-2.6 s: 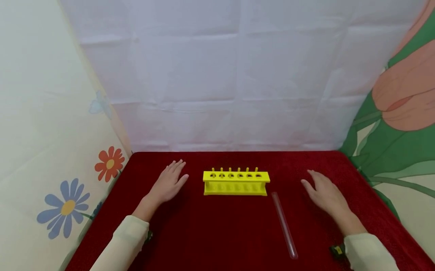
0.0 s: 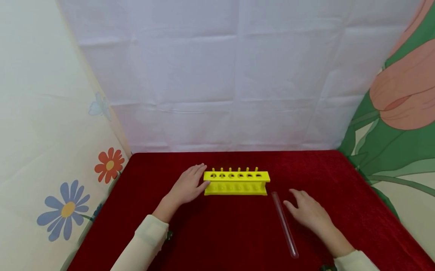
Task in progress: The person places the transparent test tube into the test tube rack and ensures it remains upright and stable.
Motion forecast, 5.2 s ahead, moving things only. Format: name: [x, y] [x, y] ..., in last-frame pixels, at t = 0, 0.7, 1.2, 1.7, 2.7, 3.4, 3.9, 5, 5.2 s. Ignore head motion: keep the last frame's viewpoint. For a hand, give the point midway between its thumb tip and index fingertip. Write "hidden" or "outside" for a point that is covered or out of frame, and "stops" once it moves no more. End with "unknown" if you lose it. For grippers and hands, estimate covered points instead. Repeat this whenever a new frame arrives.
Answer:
transparent test tube: [285, 225] [285, 225] [285, 225] [285, 225] [286, 225] [286, 224] [288, 222] [292, 210] [291, 208]
right hand: [296, 197] [292, 200] [291, 201] [291, 206] [287, 214] [289, 214] [291, 211] [296, 199] [296, 197]

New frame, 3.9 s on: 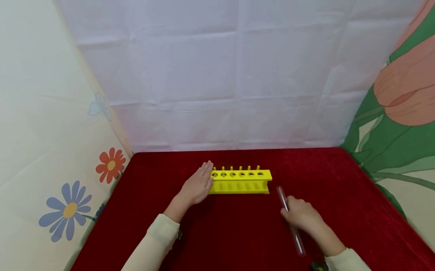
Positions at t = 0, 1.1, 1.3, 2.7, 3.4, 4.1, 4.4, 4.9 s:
transparent test tube: [291, 221] [294, 209] [294, 207] [290, 196] [288, 195] [287, 193] stops
right hand: [294, 210] [298, 197] [298, 196] [296, 188] [295, 188] [293, 186] [292, 186] [290, 185]

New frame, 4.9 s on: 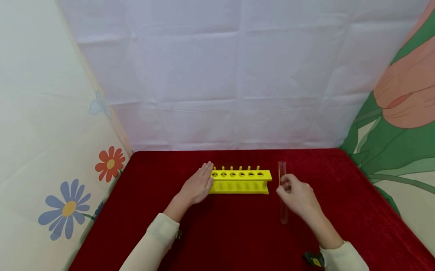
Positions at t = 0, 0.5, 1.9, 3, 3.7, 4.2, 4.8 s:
transparent test tube: [283, 193] [281, 191] [276, 187] [271, 184] [267, 182] [264, 181] [263, 180]
right hand: [289, 186] [288, 185] [282, 180] [279, 177] [274, 174] [272, 173] [270, 172]

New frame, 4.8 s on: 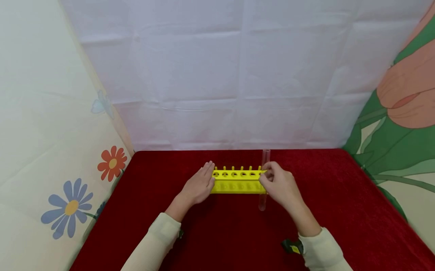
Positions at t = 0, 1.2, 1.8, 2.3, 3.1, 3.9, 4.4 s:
transparent test tube: [264, 180] [261, 179] [259, 178] [258, 178] [256, 176] [253, 176] [252, 175]
right hand: [272, 173] [269, 171] [267, 170] [265, 170] [263, 168] [261, 168] [259, 167]

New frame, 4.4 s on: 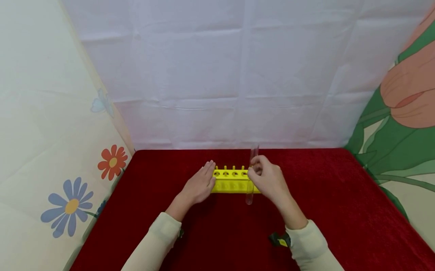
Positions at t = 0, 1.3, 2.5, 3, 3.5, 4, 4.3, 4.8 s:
transparent test tube: [252, 175] [247, 171] [242, 167] [240, 166] [238, 164] [236, 162] [236, 161] [235, 158]
right hand: [260, 167] [254, 164] [248, 161] [246, 159] [243, 158] [241, 156] [241, 155] [240, 153]

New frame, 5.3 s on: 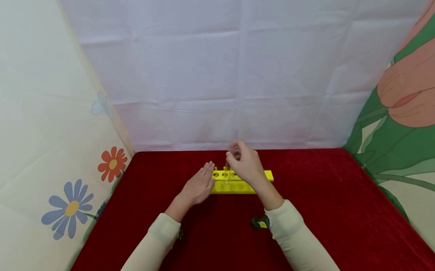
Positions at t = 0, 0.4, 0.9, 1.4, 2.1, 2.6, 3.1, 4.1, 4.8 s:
transparent test tube: [230, 157] [229, 155] [226, 153] [224, 152] [222, 150] [221, 152] [220, 153] [217, 156] [216, 160]
right hand: [236, 151] [235, 149] [233, 148] [229, 147] [228, 146] [228, 147] [226, 148] [223, 152] [223, 155]

